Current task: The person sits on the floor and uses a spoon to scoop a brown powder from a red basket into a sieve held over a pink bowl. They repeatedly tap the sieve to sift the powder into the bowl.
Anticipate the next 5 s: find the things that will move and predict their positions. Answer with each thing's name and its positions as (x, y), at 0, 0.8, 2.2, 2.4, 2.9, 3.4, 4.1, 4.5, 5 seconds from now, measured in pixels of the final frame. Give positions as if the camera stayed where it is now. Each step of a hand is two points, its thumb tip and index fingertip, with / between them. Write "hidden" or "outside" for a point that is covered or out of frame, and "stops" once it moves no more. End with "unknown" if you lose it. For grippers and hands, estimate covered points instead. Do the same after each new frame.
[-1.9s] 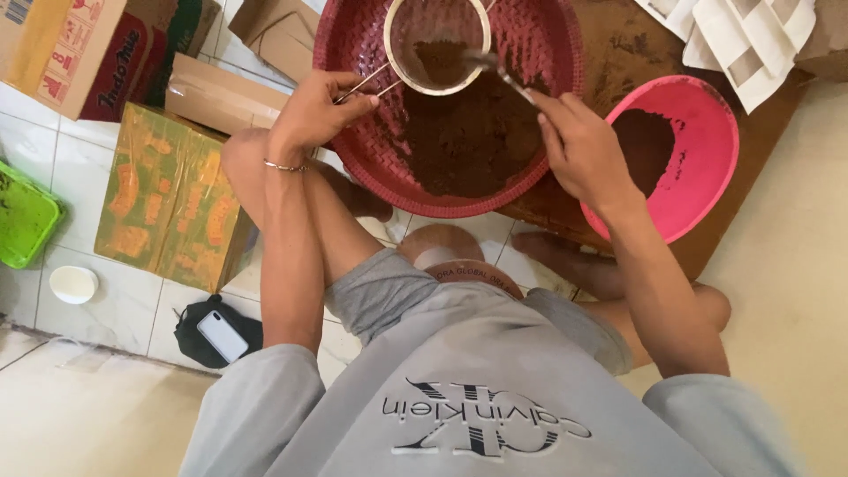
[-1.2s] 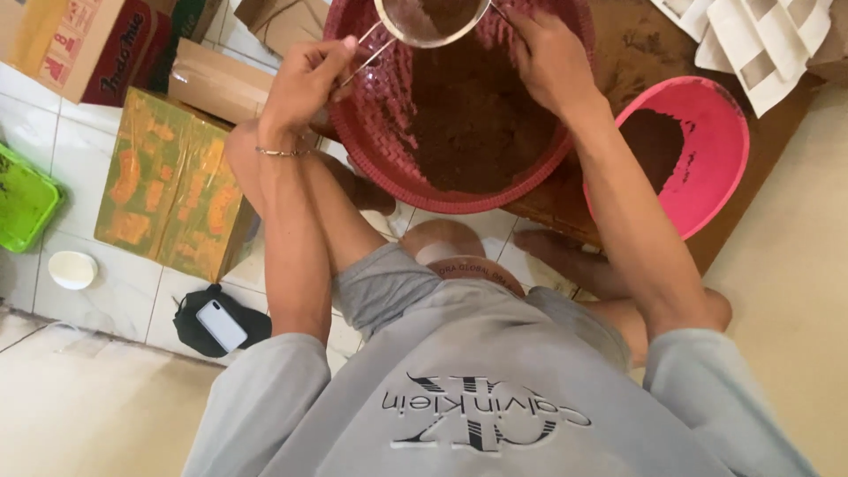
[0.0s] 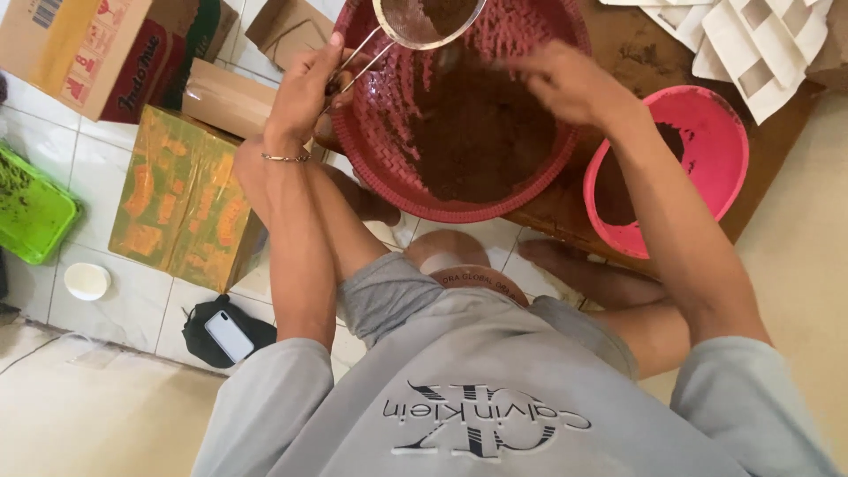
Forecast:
metal mesh sieve: (429, 8) outside outside outside outside outside outside outside (468, 3)
metal spoon: (501, 64) (516, 29) (526, 40) outside outside (521, 20) (558, 95) (547, 109) (551, 106)
left hand: (336, 40)/(368, 64) (336, 36)/(362, 60) (348, 42)/(367, 58) (349, 48)/(368, 61) (348, 55)/(367, 59) (364, 54)/(367, 87) (371, 68)/(373, 100) (373, 67)/(374, 103) (382, 83)/(396, 77)
right hand: (537, 83)/(501, 61) (547, 56)/(524, 25) (550, 78)/(545, 45) (518, 28)/outside (506, 28)/(506, 1) (523, 50)/(523, 37) (545, 125)/(536, 114) (530, 154)/(533, 141) (527, 246)/(529, 223)

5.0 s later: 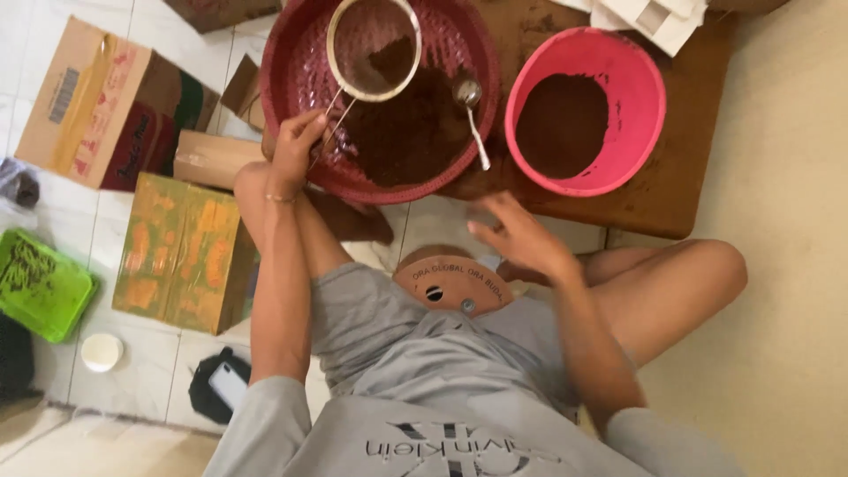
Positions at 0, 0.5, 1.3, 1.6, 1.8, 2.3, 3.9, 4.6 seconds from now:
metal mesh sieve: (375, 46) (437, 45) (592, 20) (599, 8) (623, 22) (618, 29) (626, 47) (661, 53)
left hand: (323, 118)/(337, 114) (385, 122)/(387, 110) (506, 60)/(509, 55) (516, 45)/(517, 47) (533, 52)/(536, 54) (525, 56)/(531, 59) (532, 57)/(531, 66) (567, 44)/(570, 51)
right hand: (471, 223)/(474, 207) (613, 110)/(604, 91) (658, 40)/(658, 20) (675, 33)/(666, 10) (678, 37)/(658, 15) (672, 49)/(652, 23) (703, 58)/(665, 27) (723, 65)/(686, 51)

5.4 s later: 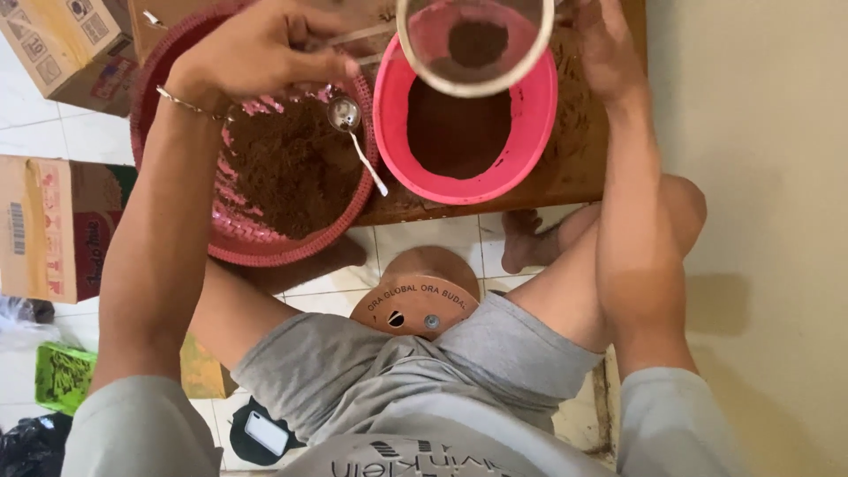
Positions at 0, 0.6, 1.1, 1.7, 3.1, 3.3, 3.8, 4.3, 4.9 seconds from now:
metal mesh sieve: (474, 25) (456, 36) (433, 48) (421, 51) (479, 35) (489, 44) (446, 18) (284, 51) (69, 95)
left hand: (353, 72)/(372, 61) (334, 75)/(349, 69) (320, 92)/(339, 75) (310, 108)/(333, 90) (351, 79)/(371, 56) (357, 77)/(381, 56) (335, 53)/(341, 66) (73, 168)/(68, 188) (55, 188)/(91, 194)
right hand: (591, 6)/outside (554, 14)/outside (539, 10)/(526, 9) (521, 48)/(519, 4) (593, 40)/(581, 26) (601, 41)/(579, 20) (601, 24)/outside (500, 165)/(487, 119) (377, 187)/(378, 198)

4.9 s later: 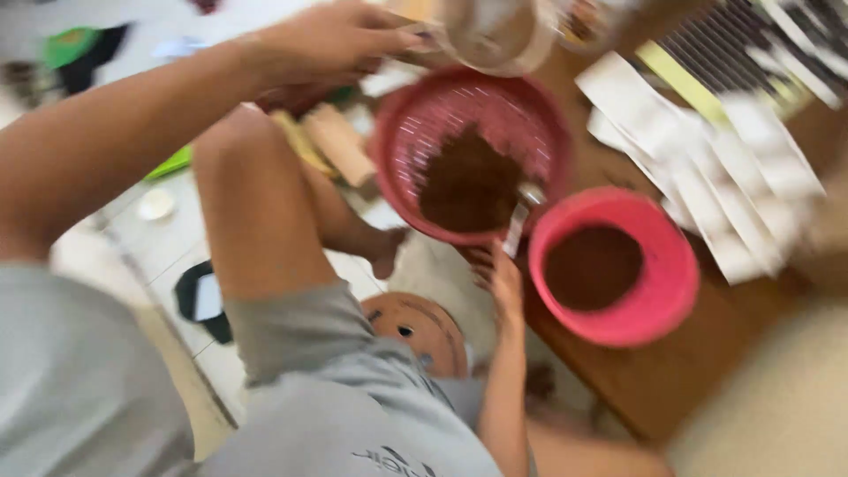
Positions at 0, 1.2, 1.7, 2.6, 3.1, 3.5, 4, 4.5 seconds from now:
metal mesh sieve: (493, 24) (445, 96) (468, 121) (483, 132) (479, 132) (477, 129) (450, 95) (451, 92)
metal spoon: (521, 217) (508, 219) (546, 198) (537, 148) (490, 115) (505, 112) (505, 169) (536, 175)
left hand: (414, 48)/(409, 65) (387, 152)/(398, 146) (400, 158)/(409, 151) (418, 181)/(426, 178) (414, 182)/(424, 179) (412, 176)/(423, 175) (393, 145)/(405, 147) (391, 142)/(404, 141)
right hand: (502, 246)/(485, 248) (497, 262)/(502, 264) (565, 262)/(561, 233) (547, 212)/(541, 191) (510, 179)/(505, 153) (523, 182)/(523, 158) (503, 234)/(518, 212) (550, 233)/(552, 209)

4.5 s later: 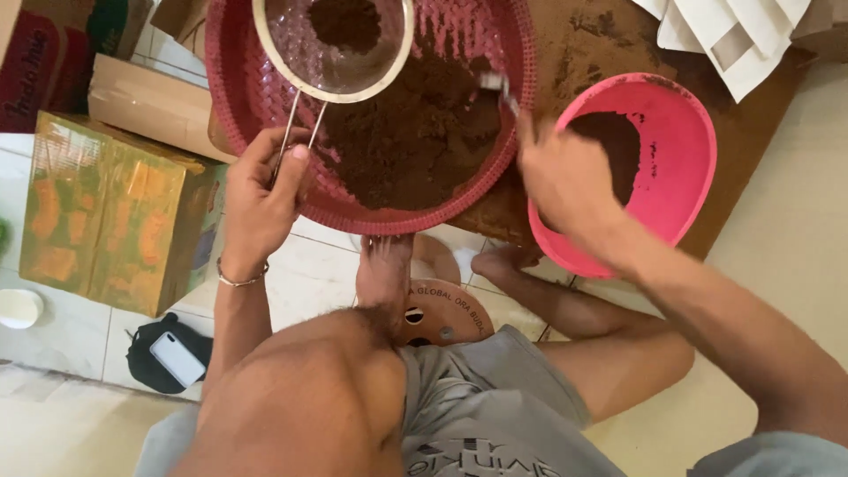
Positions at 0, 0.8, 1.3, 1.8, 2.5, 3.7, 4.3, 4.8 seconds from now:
metal mesh sieve: (333, 27) (339, 39) (348, 30) (353, 1) outside (692, 86) (644, 128) (702, 120)
metal spoon: (507, 97) (481, 174) (509, 80) (478, 155) (482, 182) stops
left hand: (300, 151)/(313, 135) (302, 149)/(317, 135) (308, 147)/(323, 133) (313, 145)/(324, 125) (340, 128)/(356, 111) (534, 136)/(539, 126) (512, 137)/(518, 132) (548, 137)/(572, 113)
right hand: (537, 145)/(528, 113) (480, 250)/(492, 187) (530, 137)/(525, 103) (485, 212)/(488, 181) (467, 280)/(497, 219) (817, 136)/(818, 66) (803, 144)/(787, 77) (794, 158)/(775, 101)

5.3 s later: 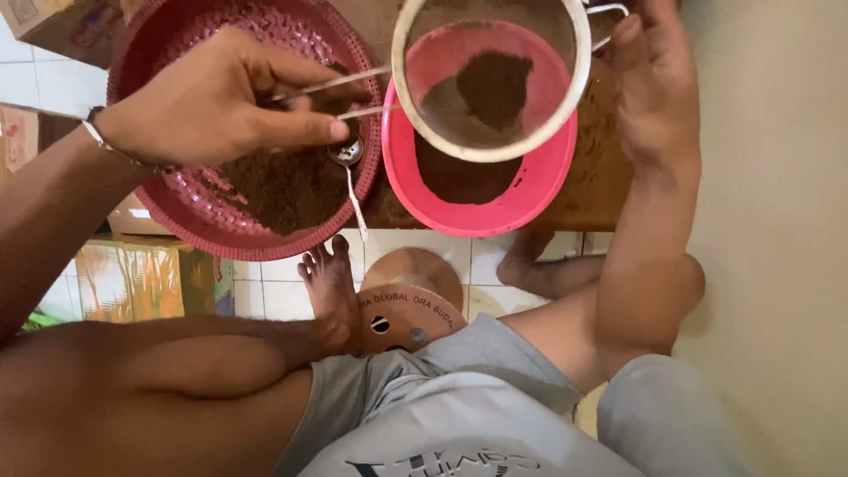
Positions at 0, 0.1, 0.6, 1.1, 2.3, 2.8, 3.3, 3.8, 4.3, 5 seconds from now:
metal mesh sieve: (490, 64) (476, 32) (482, 25) (472, 55) (462, 73) (475, 89) (491, 72) (505, 60) (506, 50) (509, 33)
left hand: (331, 131)/(348, 123) (327, 116)/(346, 94) (321, 110)/(349, 76) (324, 142)/(352, 115) (289, 140)/(317, 115) (300, 149)/(334, 125) (318, 135)/(353, 113) (332, 133)/(363, 113) (337, 117)/(366, 104) (345, 111)/(375, 98)
right hand: (629, 19)/outside (628, 26)/outside (624, 29)/outside (603, 47)/outside (603, 48)/outside (606, 77)/outside (624, 70)/outside (655, 76)/outside (647, 64)/outside (635, 48)/outside

